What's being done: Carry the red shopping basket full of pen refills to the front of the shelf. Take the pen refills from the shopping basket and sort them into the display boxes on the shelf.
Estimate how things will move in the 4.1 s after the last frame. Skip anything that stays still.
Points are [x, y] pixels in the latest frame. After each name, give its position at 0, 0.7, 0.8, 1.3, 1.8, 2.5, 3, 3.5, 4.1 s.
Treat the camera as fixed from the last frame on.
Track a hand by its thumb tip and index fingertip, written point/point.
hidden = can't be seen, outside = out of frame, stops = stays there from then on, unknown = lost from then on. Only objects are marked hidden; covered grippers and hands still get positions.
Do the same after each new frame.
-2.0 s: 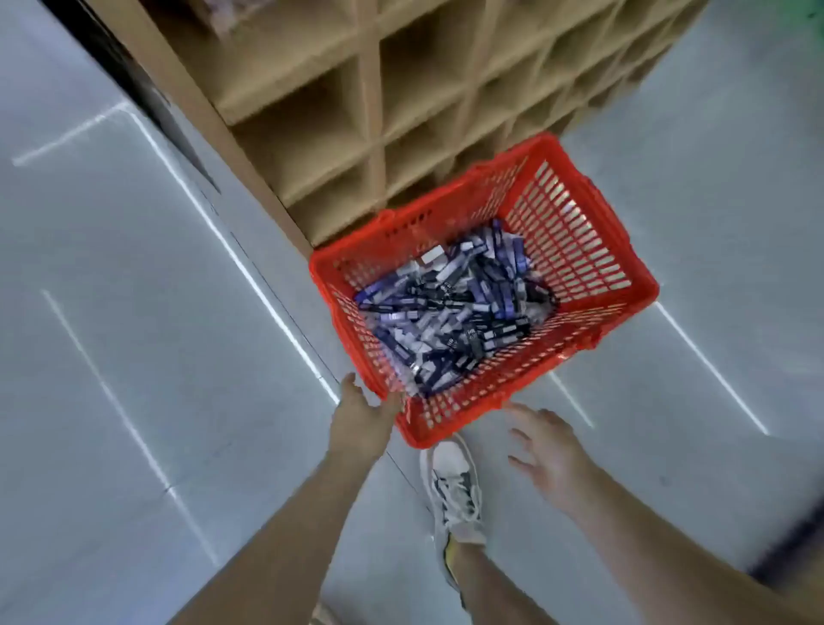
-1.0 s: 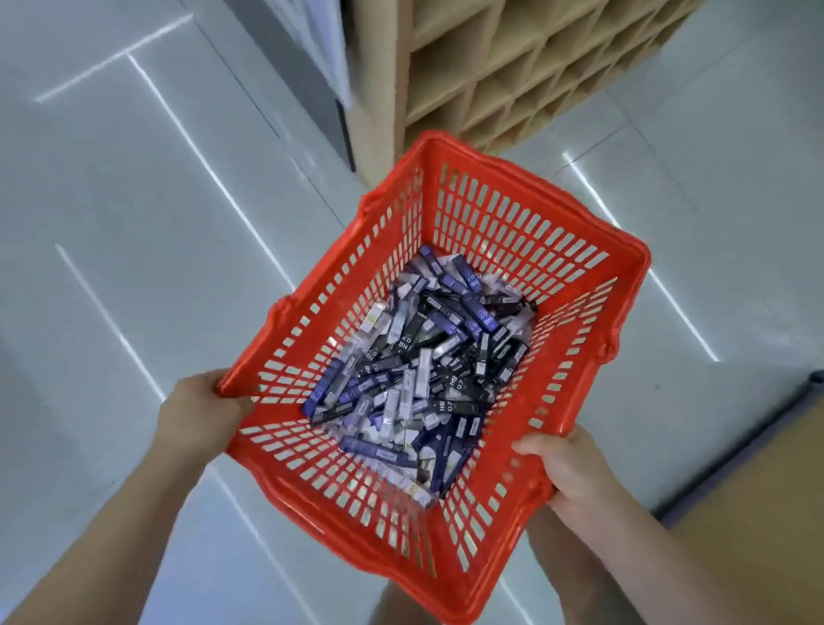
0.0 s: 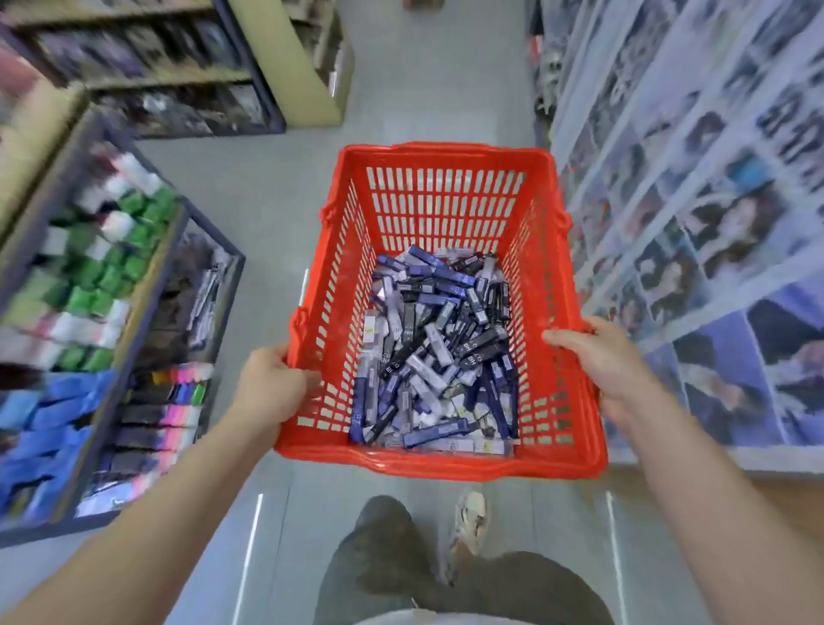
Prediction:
red shopping basket: [440, 320] outside outside outside outside outside outside outside outside
left hand: [315, 387]/[323, 370] [361, 20]/[358, 26] outside outside outside outside outside outside outside
right hand: [536, 340]/[538, 323] [504, 2]/outside outside outside outside outside outside outside outside

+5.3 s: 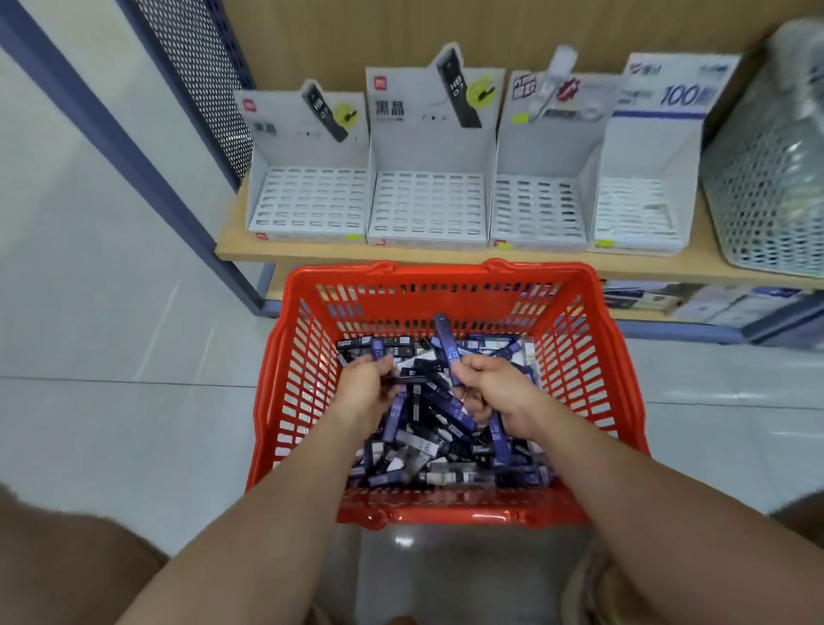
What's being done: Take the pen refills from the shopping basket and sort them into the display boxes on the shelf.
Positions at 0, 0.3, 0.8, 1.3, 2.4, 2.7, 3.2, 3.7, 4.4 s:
short blue refill case: [379, 352] [406, 301] [383, 228] [441, 181] [326, 133] [311, 160] [304, 157] [313, 164] [316, 162]
short black refill case: [404, 380] [425, 364] [397, 314] hidden [375, 171] [336, 219] [348, 214] [370, 183] [345, 218]
long blue refill case: [448, 345] [431, 308] [499, 291] [511, 202] [399, 161] [340, 210] [363, 200] [389, 172] [358, 206]
long blue refill case: [500, 438] [508, 418] [572, 440] [489, 326] [426, 242] hidden hidden hidden hidden
left hand: [392, 361]/[393, 360] [416, 302]/[436, 311] [391, 242]/[412, 235] [460, 189]/[487, 182] [327, 141]/[325, 128] [314, 165]/[311, 139] [314, 144]/[317, 128] [309, 149]/[316, 139] [309, 149]/[313, 150]
right hand: [452, 366]/[462, 383] [443, 330]/[427, 343] [498, 329]/[489, 333] [452, 215]/[449, 239] [373, 179]/[371, 181] [345, 220]/[345, 213] [349, 217]/[358, 223] [370, 192]/[374, 194] [348, 221]/[356, 224]

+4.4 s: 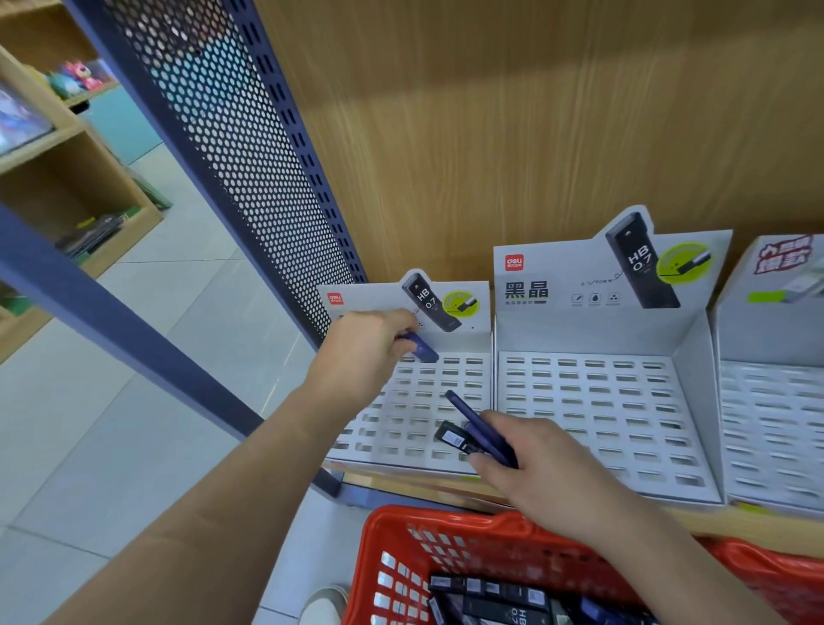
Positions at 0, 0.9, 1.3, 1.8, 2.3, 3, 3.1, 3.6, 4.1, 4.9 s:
short black refill case: [458, 439] [480, 394] [410, 348] [389, 350] [405, 349] stops
long blue refill case: hidden [528, 400] [531, 416] [504, 415] [505, 421] [497, 380] [491, 387] [475, 356] [527, 343] [522, 343]
long blue refill case: [479, 427] [535, 365] [539, 399] [513, 405] [513, 406] [596, 421] [607, 434] [600, 434] [643, 422] [654, 432]
long blue refill case: hidden [581, 523] [580, 543] [554, 533] [557, 536] outside outside outside [710, 599] [707, 585]
left hand: [411, 334]/[415, 333] [446, 401]/[476, 360] [381, 343]/[374, 335] [377, 343]/[382, 334] [391, 335]/[404, 332] [470, 326]/[466, 312] [453, 340]/[462, 304] [414, 312]/[436, 315] [504, 319]/[509, 329] [471, 359]/[500, 349]
right hand: [464, 451]/[476, 457] [480, 398]/[474, 403] [492, 381]/[475, 416] [488, 398]/[481, 425] [492, 401]/[472, 404] [567, 429]/[534, 465] [572, 453]/[559, 483] [592, 403]/[531, 428] [661, 433]/[627, 427] [675, 431]/[634, 434]

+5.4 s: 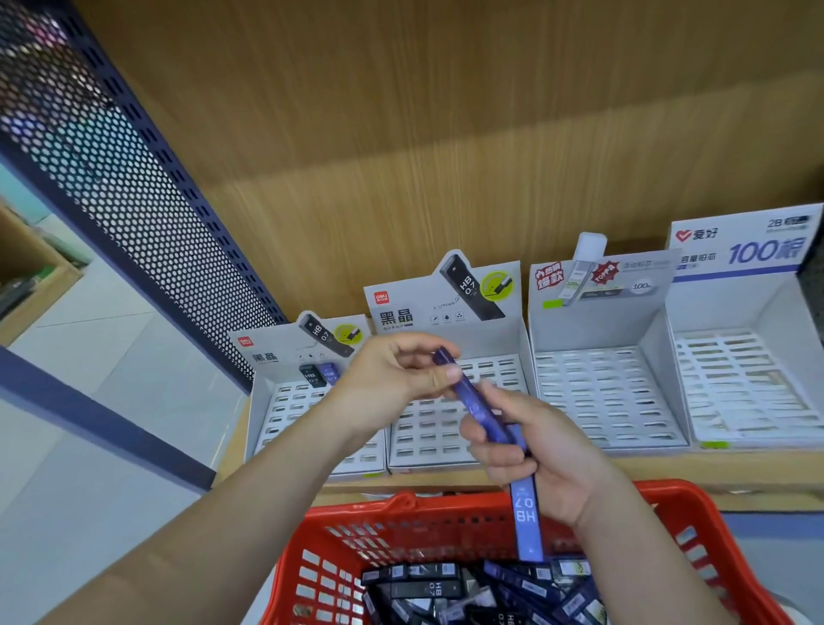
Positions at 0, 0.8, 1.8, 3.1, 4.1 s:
long blue refill case: [472, 398] [437, 359] [399, 368] [399, 356] [399, 356]
long blue refill case: [524, 509] [506, 476] [474, 407] [399, 377] [404, 368]
left hand: [454, 372]/[457, 357] [422, 345]/[429, 339] [383, 353]/[389, 347] [389, 351]/[388, 345] [379, 407]/[403, 374]
right hand: [476, 384]/[445, 393] [463, 372]/[460, 351] [486, 407]/[482, 391] [455, 445]/[447, 409] [487, 448]/[472, 432]

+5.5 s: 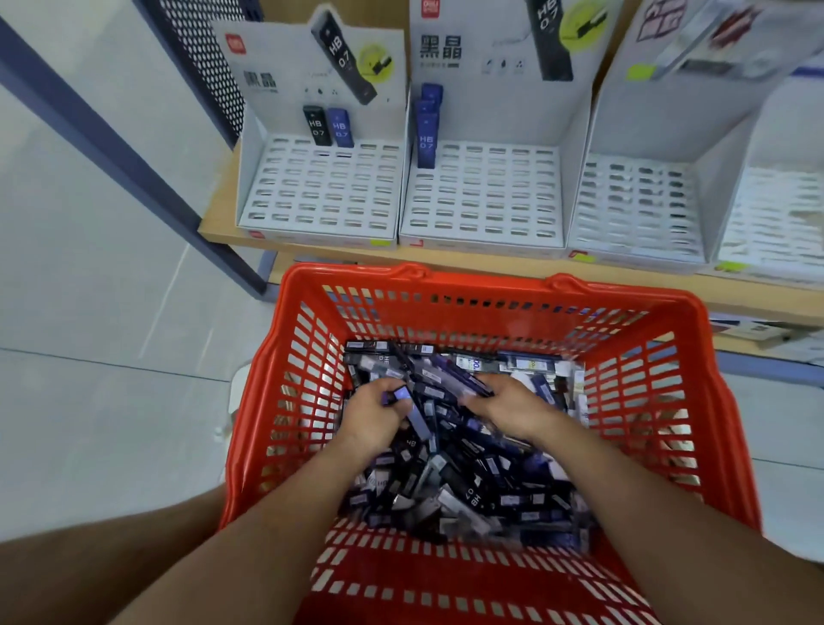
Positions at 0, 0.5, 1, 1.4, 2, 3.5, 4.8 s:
short black refill case: hidden hidden hidden hidden hidden [440, 215] [417, 184]
bunch of refill cases: [457, 378] [442, 366] [471, 360] [494, 346] [529, 353] [484, 244] [448, 195]
left hand: [407, 399]/[408, 393] [432, 380]/[410, 340] [457, 377]/[469, 342] [406, 324]/[430, 336] [495, 337]/[486, 280] [424, 133]/[472, 138] [323, 106]/[325, 114]
right hand: [463, 396]/[469, 377] [472, 402]/[438, 378] [468, 403]/[440, 357] [494, 403]/[489, 390] [488, 345]/[463, 364] [406, 249]/[419, 225] [408, 181]/[406, 190]

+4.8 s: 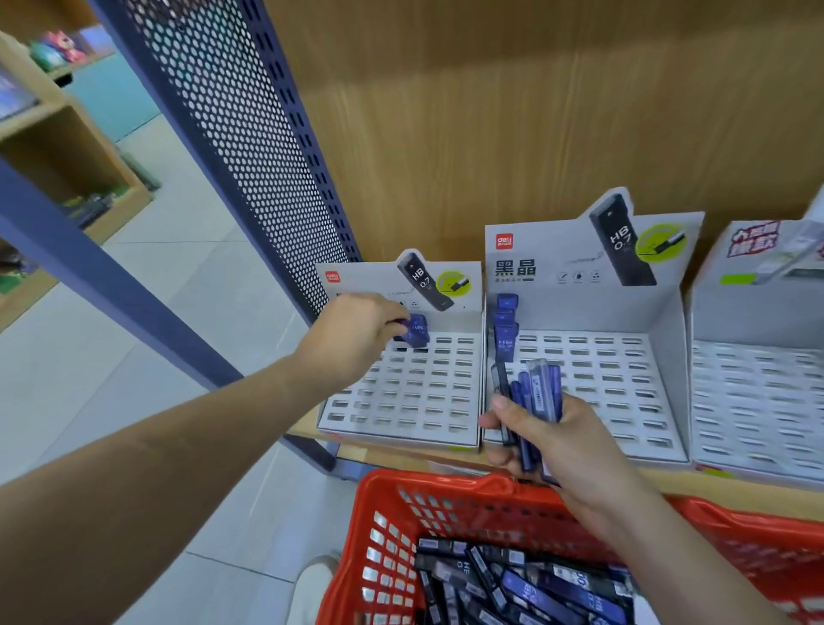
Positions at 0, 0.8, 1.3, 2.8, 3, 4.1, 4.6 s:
short black refill case: [502, 397] [499, 386] [489, 405] [395, 335] hidden hidden hidden
short blue refill case: hidden hidden hidden [505, 408] [500, 404] [415, 348] [412, 349]
bunch of refill cases: [538, 410] [552, 410] [546, 428] [547, 418] [549, 415] [556, 421] [553, 422]
left hand: [404, 319]/[404, 321] [423, 331]/[454, 312] [461, 387]/[471, 376] [378, 319]/[391, 315] [415, 326]/[439, 318] [398, 337]/[405, 325] [400, 324]/[407, 316]
right hand: [493, 397]/[489, 400] [505, 402]/[502, 395] [502, 411]/[484, 412] [503, 415]/[493, 410] [506, 404]/[497, 401] [519, 398]/[514, 402] [507, 419]/[505, 408]

